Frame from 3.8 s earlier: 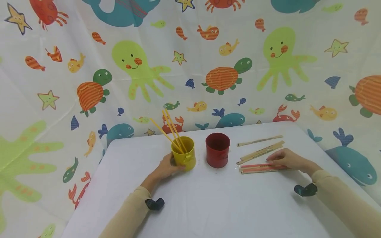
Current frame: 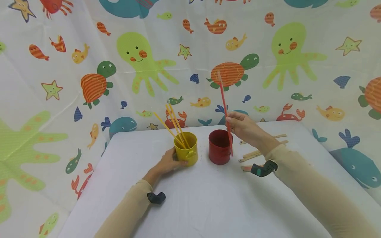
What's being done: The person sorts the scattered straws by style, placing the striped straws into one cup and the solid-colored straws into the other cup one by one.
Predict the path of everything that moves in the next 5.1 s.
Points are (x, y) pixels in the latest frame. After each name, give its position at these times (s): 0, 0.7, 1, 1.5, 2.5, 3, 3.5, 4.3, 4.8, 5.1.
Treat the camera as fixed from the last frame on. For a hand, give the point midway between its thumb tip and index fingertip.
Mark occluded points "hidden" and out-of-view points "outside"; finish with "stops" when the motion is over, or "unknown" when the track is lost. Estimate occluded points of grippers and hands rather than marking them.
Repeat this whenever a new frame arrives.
red plastic straw: (226, 114) (203, 100) (193, 104) (187, 115) (186, 121) stops
right hand: (223, 119) (199, 103) (189, 104) (183, 116) (183, 127) (182, 128) (183, 126) (187, 125) (192, 128) (198, 132)

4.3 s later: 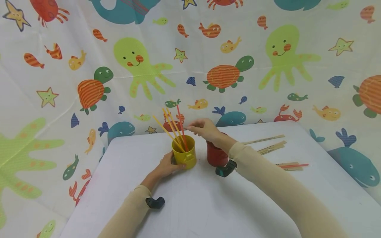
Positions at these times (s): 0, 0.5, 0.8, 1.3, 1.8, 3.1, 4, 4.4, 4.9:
right hand: (184, 128) (189, 131) (195, 135) (210, 142) (222, 147) (248, 158) (263, 167) (266, 169) (265, 170)

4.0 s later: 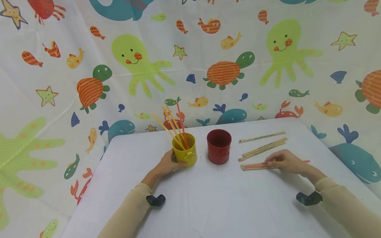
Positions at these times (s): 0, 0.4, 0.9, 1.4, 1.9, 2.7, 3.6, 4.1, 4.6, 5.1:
red plastic straw: (276, 165) (276, 165) (276, 164) (276, 164) (276, 161) (265, 140) (225, 119) (200, 102) (178, 111) (175, 122)
right hand: (264, 164) (267, 166) (266, 167) (266, 168) (267, 164) (258, 137) (222, 119) (197, 101) (175, 107) (171, 122)

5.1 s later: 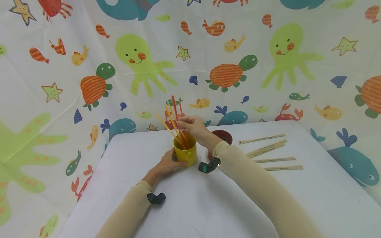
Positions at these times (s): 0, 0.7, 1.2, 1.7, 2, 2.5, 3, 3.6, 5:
red plastic straw: (177, 122) (173, 127) (171, 128) stops
left hand: (181, 154) (181, 154) (181, 154) (181, 155) (177, 156) (173, 164) (187, 172) (207, 163) (216, 150)
right hand: (174, 122) (169, 131) (172, 130) (180, 126) (189, 124) (212, 130) (239, 142) (253, 141) (253, 141)

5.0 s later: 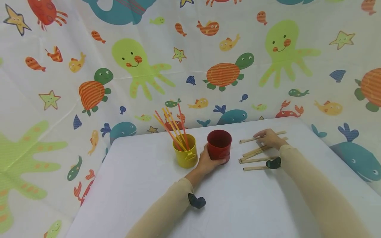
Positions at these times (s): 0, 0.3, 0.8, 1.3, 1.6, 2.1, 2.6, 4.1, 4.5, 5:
brown paper-wrapped straw: (263, 137) (263, 138) (264, 138) (262, 133) (257, 126) (241, 105) (226, 98) (207, 138) stops
right hand: (253, 139) (255, 140) (255, 140) (253, 134) (249, 124) (235, 104) (222, 96) (210, 121) (223, 126) (241, 135)

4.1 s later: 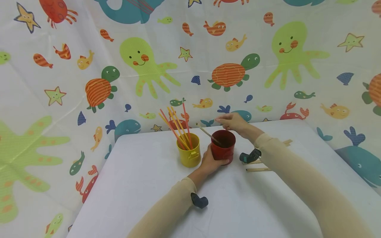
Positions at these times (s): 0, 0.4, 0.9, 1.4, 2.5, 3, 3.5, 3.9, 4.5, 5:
brown paper-wrapped straw: (286, 142) (286, 142) (286, 142) (286, 142) (269, 151) (268, 136) (261, 123) (253, 112) (241, 103) (230, 105)
right hand: (214, 121) (227, 127) (245, 135) (263, 144) (266, 153) (263, 137) (256, 122) (249, 112) (238, 105) (226, 106)

